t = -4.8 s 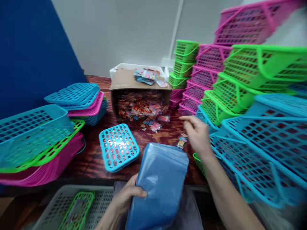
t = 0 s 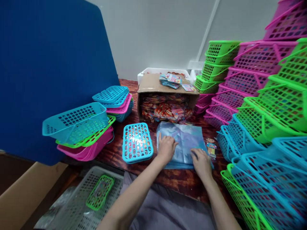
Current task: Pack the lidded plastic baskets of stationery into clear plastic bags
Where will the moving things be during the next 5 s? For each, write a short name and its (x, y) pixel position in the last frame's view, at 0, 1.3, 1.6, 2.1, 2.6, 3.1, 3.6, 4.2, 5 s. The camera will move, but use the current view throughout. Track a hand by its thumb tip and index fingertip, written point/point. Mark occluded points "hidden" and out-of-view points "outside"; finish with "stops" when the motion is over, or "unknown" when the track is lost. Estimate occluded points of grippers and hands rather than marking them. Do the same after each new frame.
single clear plastic bag: hidden (188, 132) (189, 135) (190, 137) (188, 139) (186, 140) (201, 142) (192, 141) (189, 135)
left hand: (179, 144)/(177, 145) (179, 115)/(177, 117) (181, 122)/(176, 125) (180, 120)/(175, 123) (176, 122)/(173, 124) (170, 114)/(163, 120) (209, 161)/(198, 153) (180, 137)/(179, 137) (176, 138)/(176, 138)
right hand: (193, 153)/(190, 152) (212, 118)/(210, 122) (212, 123)/(210, 125) (216, 123)/(215, 128) (212, 125)/(215, 130) (208, 128)/(208, 133) unknown

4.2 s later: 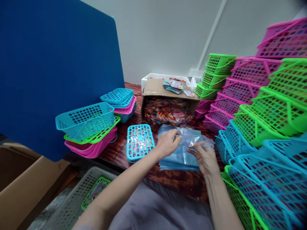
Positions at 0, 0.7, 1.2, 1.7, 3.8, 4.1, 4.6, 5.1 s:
blue lidded basket of stationery: (140, 142) (140, 142) (140, 142) (138, 143) (222, 216) (216, 220) (215, 222) (195, 218)
single clear plastic bag: (192, 141) (190, 135) (163, 112) (149, 79) (176, 150) (174, 152) (175, 151) (184, 162)
left hand: (181, 137)/(180, 138) (177, 138)/(177, 137) (149, 98)/(150, 101) (124, 53)/(127, 60) (184, 176)/(181, 176) (186, 171)/(185, 175) (185, 167)/(189, 170) (191, 185)/(191, 187)
right hand: (194, 143)/(197, 146) (183, 125)/(191, 138) (157, 139)/(160, 143) (144, 147)/(151, 146) outside/(241, 216) (237, 227)/(234, 216) (235, 226)/(232, 224) outside

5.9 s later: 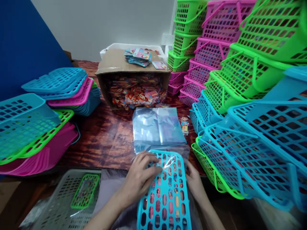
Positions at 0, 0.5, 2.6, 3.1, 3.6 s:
blue lidded basket of stationery: (164, 193) (165, 193) (169, 200) stops
single clear plastic bag: (162, 160) (165, 159) (153, 132) (153, 125) (157, 129)
right hand: (179, 168)/(179, 160) (173, 155)/(172, 153) (165, 134)/(160, 138) (164, 126)/(159, 125) (172, 126)/(172, 129)

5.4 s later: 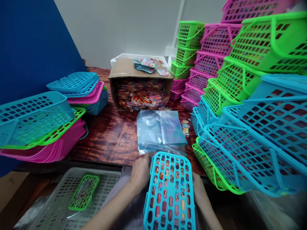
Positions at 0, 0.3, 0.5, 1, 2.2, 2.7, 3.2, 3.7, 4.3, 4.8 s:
single clear plastic bag: (169, 153) (169, 152) (169, 153) (171, 150) (172, 149) (170, 149) (171, 149) (172, 150) (172, 150) (175, 151)
left hand: (156, 166)/(154, 161) (156, 161)/(158, 159) (154, 155)/(155, 157) (154, 153)/(155, 157) (155, 151)/(158, 153) (155, 147)/(156, 150) (157, 149)/(157, 152) (157, 152)/(156, 154) unknown
right hand: (183, 176)/(181, 178) (192, 173)/(194, 159) (190, 168)/(187, 166) (188, 168)/(183, 159) (186, 164)/(181, 161) (181, 155)/(182, 157) (185, 157)/(184, 158) (187, 159)/(186, 158) (187, 157)/(188, 157) (192, 160)/(190, 160)

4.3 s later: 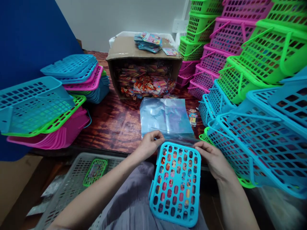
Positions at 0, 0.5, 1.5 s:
right hand: (195, 148)/(195, 148) (200, 151)/(197, 152) (201, 159)/(197, 156)

